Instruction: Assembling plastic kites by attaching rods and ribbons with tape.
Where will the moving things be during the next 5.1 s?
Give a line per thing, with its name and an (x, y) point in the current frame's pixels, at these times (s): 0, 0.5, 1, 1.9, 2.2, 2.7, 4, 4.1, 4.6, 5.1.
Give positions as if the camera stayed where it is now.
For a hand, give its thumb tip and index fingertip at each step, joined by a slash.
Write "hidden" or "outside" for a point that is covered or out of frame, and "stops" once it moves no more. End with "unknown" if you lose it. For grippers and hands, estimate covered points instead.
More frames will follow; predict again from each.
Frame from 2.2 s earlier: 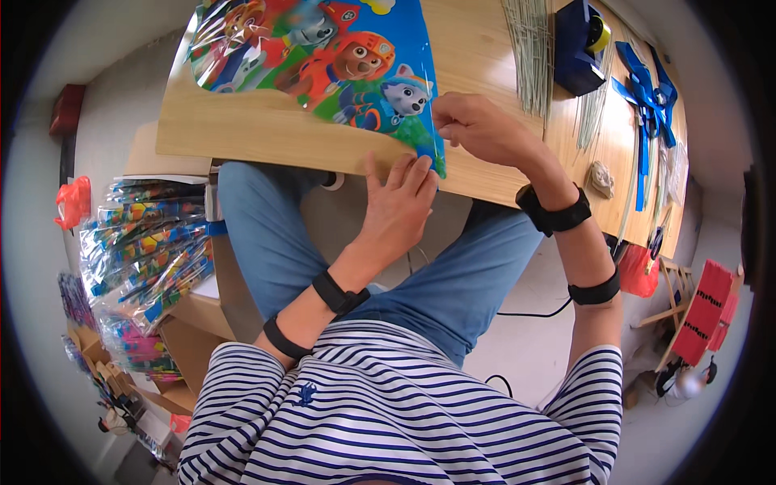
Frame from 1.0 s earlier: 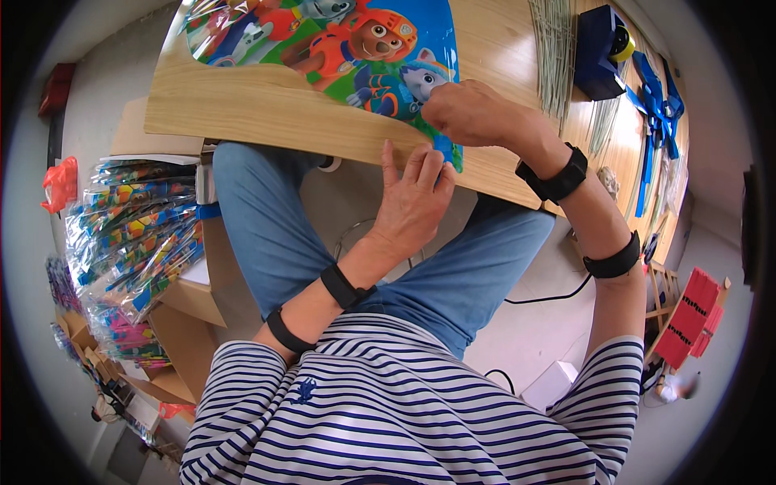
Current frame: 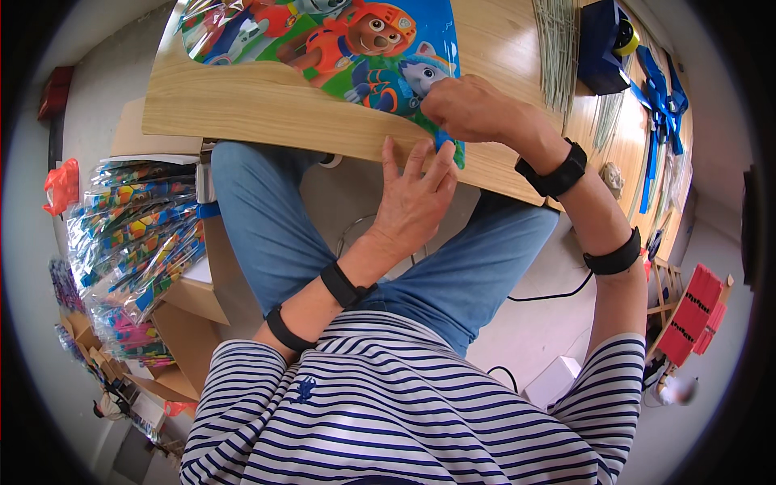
blue cartoon-print plastic kite: (339, 32) (339, 31) (339, 26) outside (414, 0) (379, 26) outside outside outside outside
blue ribbon tail: (445, 142) (446, 137) (447, 137) (460, 168) (556, 167) (494, 199) (510, 81) (513, 122) (501, 100) (533, 141)
left hand: (437, 195)/(447, 170) (437, 197)/(448, 170) (438, 199)/(446, 166) (448, 194)/(452, 154) (346, 80)/(318, 36) (442, 162)/(449, 122) (227, 102)/(222, 86) (196, 136)/(191, 128) (223, 93)/(217, 88) (457, 74)/(460, 57)
right hand: (450, 120)/(448, 120) (449, 116)/(447, 111) (459, 122)/(471, 116) (473, 99)/(486, 99) (634, 44)/(636, 40) (423, 22)/(431, 4) (489, 113)/(491, 117) (512, 142)/(516, 148) (478, 144)/(489, 154) (502, 163)/(512, 173)

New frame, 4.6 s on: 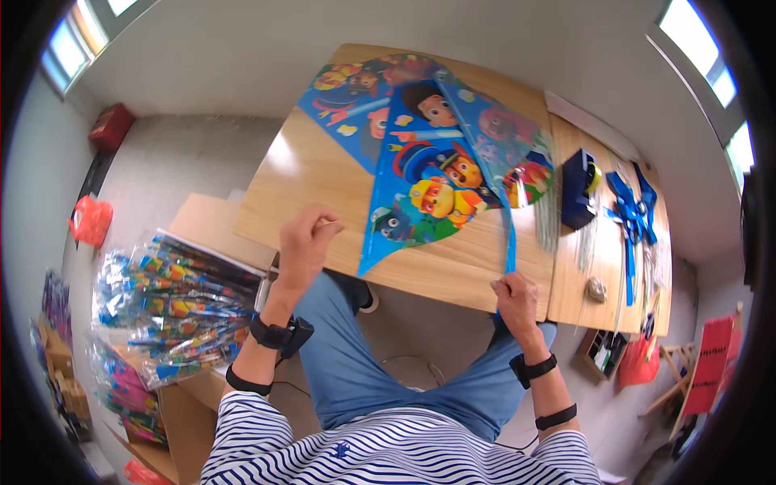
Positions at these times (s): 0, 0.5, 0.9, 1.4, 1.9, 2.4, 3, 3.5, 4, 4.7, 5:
blue cartoon-print plastic kite: (451, 152) (451, 152) (451, 155) (443, 157) (444, 155) (430, 173) (423, 155) (440, 166) (445, 180) (446, 185) (443, 178)
blue ribbon tail: (512, 249) (531, 268) (531, 268) (523, 245) (509, 196) (461, 281) (516, 253) stops
blue ribbon strip: hidden hidden hidden hidden hidden hidden (498, 141) (471, 180) (445, 245) (443, 252) (429, 287)
left hand: (335, 229)/(331, 223) (482, 236)/(484, 224) (399, 225)/(389, 194) (371, 211)/(367, 192) (367, 207)/(362, 194) (368, 212)/(363, 198) (398, 233)/(393, 200) (398, 248)/(400, 226) (397, 275)/(397, 254) (398, 298)/(401, 270) (378, 288)/(381, 256)
right hand: (496, 284)/(504, 289) (513, 295)/(521, 301) (496, 223)/(507, 209) (540, 141)/(540, 140) (408, 234)/(412, 230) (425, 237)/(428, 238) (508, 158)/(510, 158) (453, 223)/(452, 216) (409, 307)/(406, 300) (411, 309)/(410, 301) (430, 230)/(431, 204)

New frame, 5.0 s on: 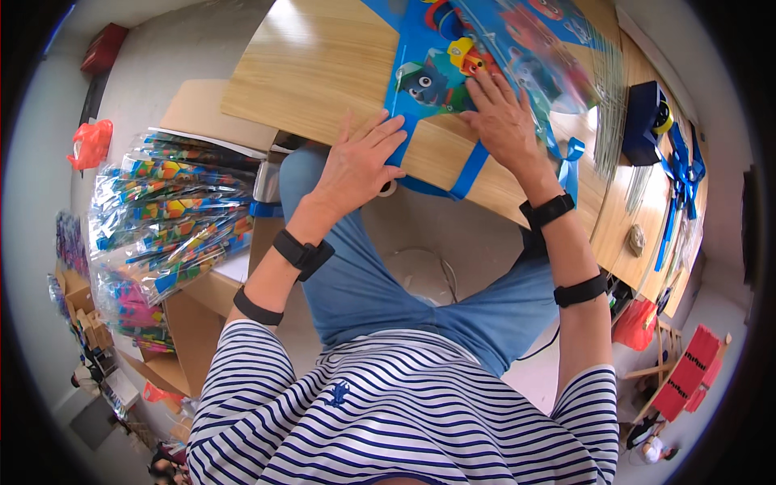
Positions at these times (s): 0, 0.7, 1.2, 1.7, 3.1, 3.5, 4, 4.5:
blue cartoon-print plastic kite: (491, 55) (485, 66) (486, 71) stops
blue ribbon strip: (461, 184) (414, 182) (397, 151) (399, 151) (399, 140) stops
left hand: (397, 176)/(404, 137) (394, 203)/(396, 158) (393, 207)/(392, 162) (396, 206)/(395, 161) (407, 201)/(403, 158) stops
right hand: (470, 114)/(474, 81) (448, 124)/(448, 106) (424, 127)/(418, 116) (422, 128)/(417, 116) (411, 128)/(415, 118) (408, 132)/(416, 122) (412, 123)/(415, 120) (412, 126)/(415, 121)

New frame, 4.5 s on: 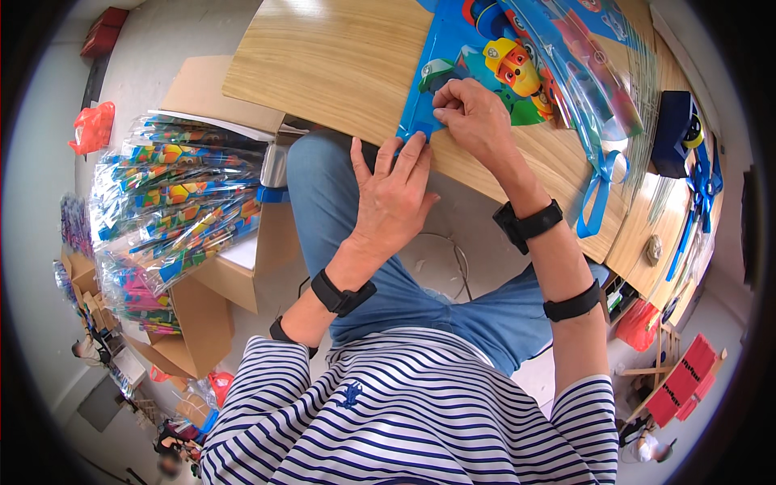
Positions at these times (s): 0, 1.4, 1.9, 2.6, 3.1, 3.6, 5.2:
blue cartoon-print plastic kite: (526, 63) (525, 64) (526, 64) (531, 57) (524, 53) (536, 55) (540, 55)
blue ribbon strip: (423, 129) (421, 128) (420, 132) (414, 129) (407, 131) (400, 129) (407, 131)
piece of clear tape: hidden hidden hidden hidden hidden (674, 153) (658, 177)
left hand: (428, 198)/(427, 150) (427, 198)/(425, 149) (426, 197)/(426, 150) (422, 193)/(424, 153) (422, 189)/(421, 150) (410, 190)/(408, 147) (413, 191)/(413, 148)
right hand: (438, 113)/(441, 108) (432, 119)/(441, 110) (430, 122)/(442, 106) (423, 118)/(437, 103) (513, 97)/(516, 93) (681, 155)/(678, 157) (645, 176)/(645, 178)

